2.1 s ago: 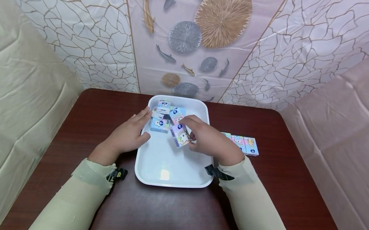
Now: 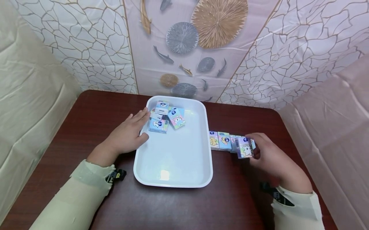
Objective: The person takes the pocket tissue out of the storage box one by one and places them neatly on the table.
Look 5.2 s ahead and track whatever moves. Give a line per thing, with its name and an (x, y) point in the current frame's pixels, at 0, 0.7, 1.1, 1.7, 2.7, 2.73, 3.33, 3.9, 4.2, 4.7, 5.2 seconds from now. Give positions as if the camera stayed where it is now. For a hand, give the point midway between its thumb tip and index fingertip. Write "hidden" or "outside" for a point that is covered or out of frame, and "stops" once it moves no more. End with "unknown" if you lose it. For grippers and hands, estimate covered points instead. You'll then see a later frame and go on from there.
purple pocket tissue pack: (244, 147) (254, 143) (262, 144) stops
right hand: (251, 147) (260, 143) (266, 143) (267, 145) (263, 144) (263, 144) (262, 144) (262, 144) (261, 144) (263, 144) (271, 138)

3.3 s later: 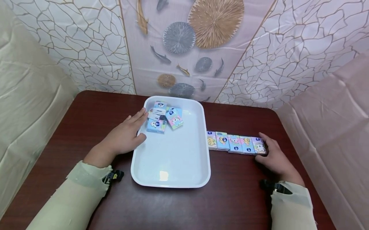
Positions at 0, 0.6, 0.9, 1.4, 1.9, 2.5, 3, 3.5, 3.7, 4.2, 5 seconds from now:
right hand: (260, 143) (259, 144) (259, 144) (260, 144) (269, 138) (257, 132) (231, 137) (212, 134) (207, 131) (195, 125) (182, 119)

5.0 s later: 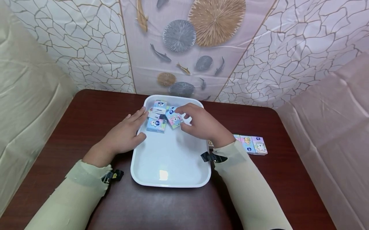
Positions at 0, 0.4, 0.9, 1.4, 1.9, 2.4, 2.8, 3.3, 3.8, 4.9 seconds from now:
blue and pink pocket tissue pack: (174, 118) (174, 119) (174, 119) (173, 120) (173, 121) (173, 121) (180, 122) (195, 130) (204, 134) (218, 152)
right hand: (182, 118) (179, 118) (177, 119) (177, 118) (178, 119) (179, 119) (185, 121) (199, 129) (206, 134) (222, 151)

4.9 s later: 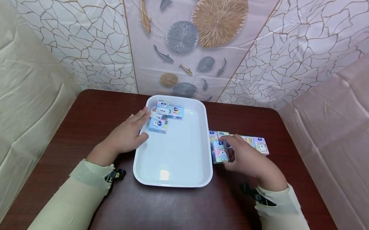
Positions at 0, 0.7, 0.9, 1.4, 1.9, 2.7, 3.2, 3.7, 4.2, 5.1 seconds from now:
blue and pink pocket tissue pack: (220, 152) (217, 159) (217, 160) (216, 160) (216, 160) (216, 163) (216, 163) (216, 163) (216, 163) hidden
right hand: (223, 152) (218, 159) (217, 159) (217, 160) (216, 160) (219, 158) (216, 151) (206, 147) (195, 143) (182, 130)

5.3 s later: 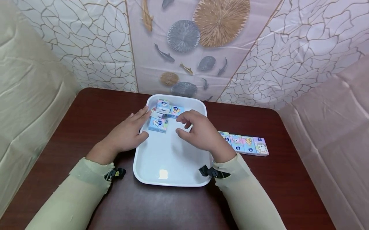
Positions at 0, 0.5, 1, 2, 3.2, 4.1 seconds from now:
light blue pocket tissue pack: (163, 107) (163, 107) (163, 107) (163, 106) (161, 114) (164, 129)
blue pocket tissue pack: (158, 125) (158, 125) (158, 125) (158, 125) (158, 133) (157, 139)
lilac and white pocket tissue pack: (157, 114) (157, 114) (157, 114) (157, 114) (153, 122) (152, 125)
right hand: (181, 126) (177, 115) (174, 108) (170, 106) (166, 117) (168, 129)

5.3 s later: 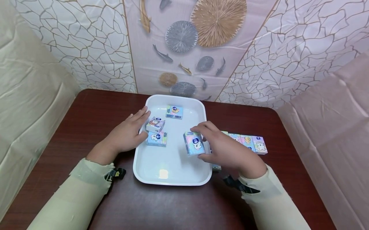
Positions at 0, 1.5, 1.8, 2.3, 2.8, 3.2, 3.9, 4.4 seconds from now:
light blue pocket tissue pack: (194, 144) (227, 158) (228, 158) (229, 160) stops
right hand: (198, 144) (229, 157) stops

